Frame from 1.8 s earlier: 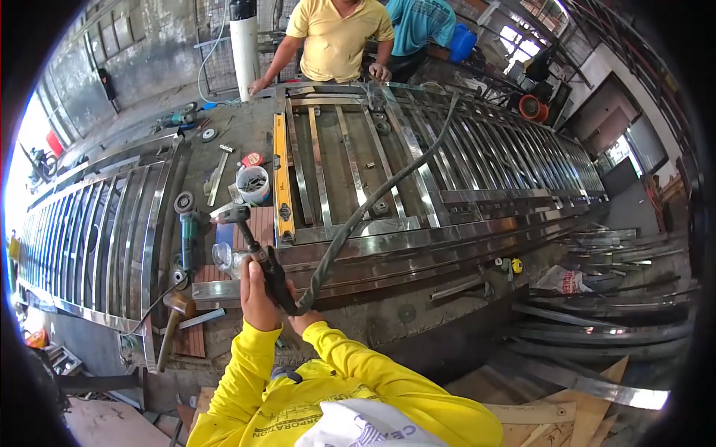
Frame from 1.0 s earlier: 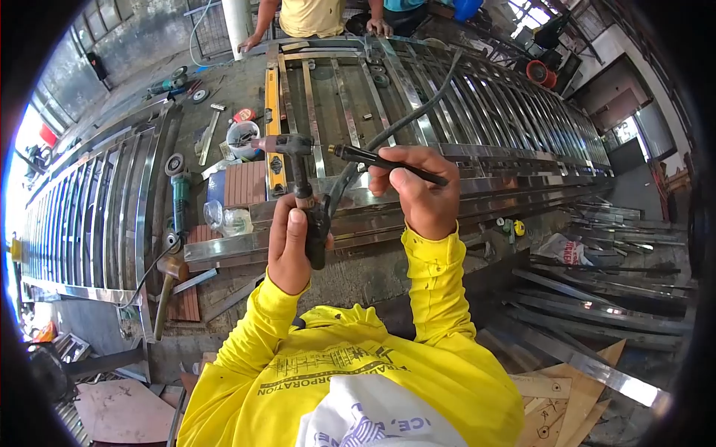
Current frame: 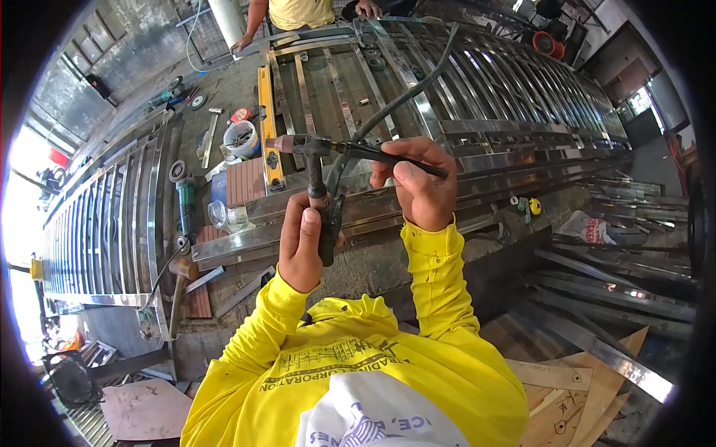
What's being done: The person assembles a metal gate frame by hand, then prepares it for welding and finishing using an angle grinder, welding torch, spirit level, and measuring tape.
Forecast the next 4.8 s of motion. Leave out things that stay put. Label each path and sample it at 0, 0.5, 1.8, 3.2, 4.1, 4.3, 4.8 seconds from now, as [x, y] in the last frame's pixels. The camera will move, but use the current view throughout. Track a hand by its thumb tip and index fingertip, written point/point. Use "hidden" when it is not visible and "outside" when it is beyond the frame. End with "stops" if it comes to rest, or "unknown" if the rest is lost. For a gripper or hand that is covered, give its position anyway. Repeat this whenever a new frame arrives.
black TIG welding torch with pink nozzle: [319, 200] [375, 201] [536, 241] [510, 189] [504, 175] stops
long black torch back cap: [392, 160] [436, 164] [562, 239] [528, 168] [515, 146] stops
left hand: [309, 210]/[324, 200] [372, 210]/[377, 204] [537, 250]/[529, 248] [511, 191]/[514, 194] [501, 177]/[512, 182] stops
right hand: [401, 166]/[390, 147] [448, 161]/[445, 159] [571, 244]/[568, 244] [532, 169]/[533, 169] [516, 147]/[517, 144] stops

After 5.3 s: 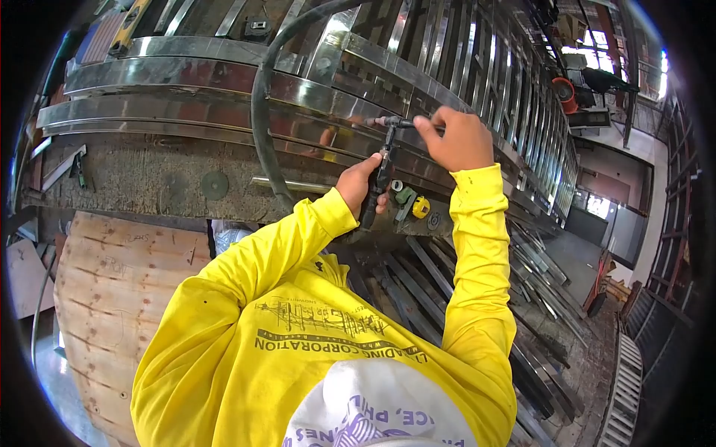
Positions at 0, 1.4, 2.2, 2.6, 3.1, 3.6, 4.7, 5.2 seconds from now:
black TIG welding torch with pink nozzle: [387, 152] [421, 151] [515, 18] [552, 119] hidden [567, 177] [522, 154] [566, 59]
long black torch back cap: [418, 125] [471, 129] [627, 77] [636, 159] hidden [672, 202] [609, 158] [659, 93]
left hand: [376, 155]/[391, 171] [416, 160]/[412, 162] [495, 28]/[481, 41] [463, 92]/[453, 84] [200, 91]/[203, 101] [255, 90]/[252, 97] unknown
right hand: [433, 131]/[444, 128] [467, 135]/[465, 132] [502, 140]/[495, 121] [487, 131]/[507, 117] [623, 222]/[647, 235] [484, 193]/[512, 151] [466, 171]/[482, 146] [522, 78]/[534, 61]

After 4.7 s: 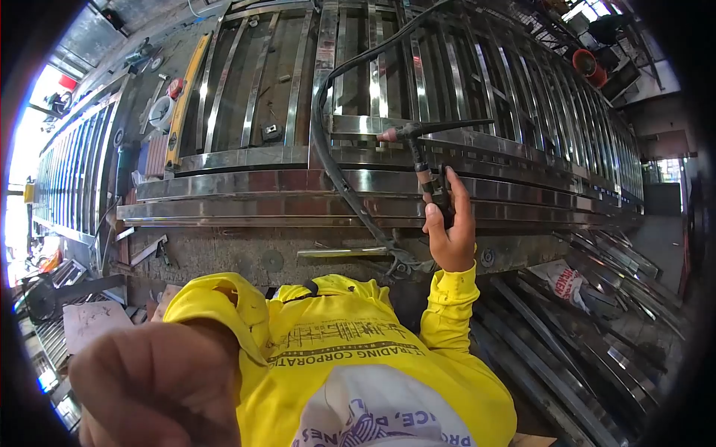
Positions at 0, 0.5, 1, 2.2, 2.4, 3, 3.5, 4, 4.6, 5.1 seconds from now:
black TIG welding torch with pink nozzle: [424, 175] [415, 60] outside outside outside stops
long black torch back cap: [460, 124] [452, 14] outside hidden hidden outside stops
right hand: [434, 206]/[447, 175] [427, 93]/[441, 64] outside outside outside [447, 242]/[459, 235] [437, 181]/[436, 191] [407, 153]/[419, 97] [472, 293]/[467, 299] [452, 277]/[446, 279]

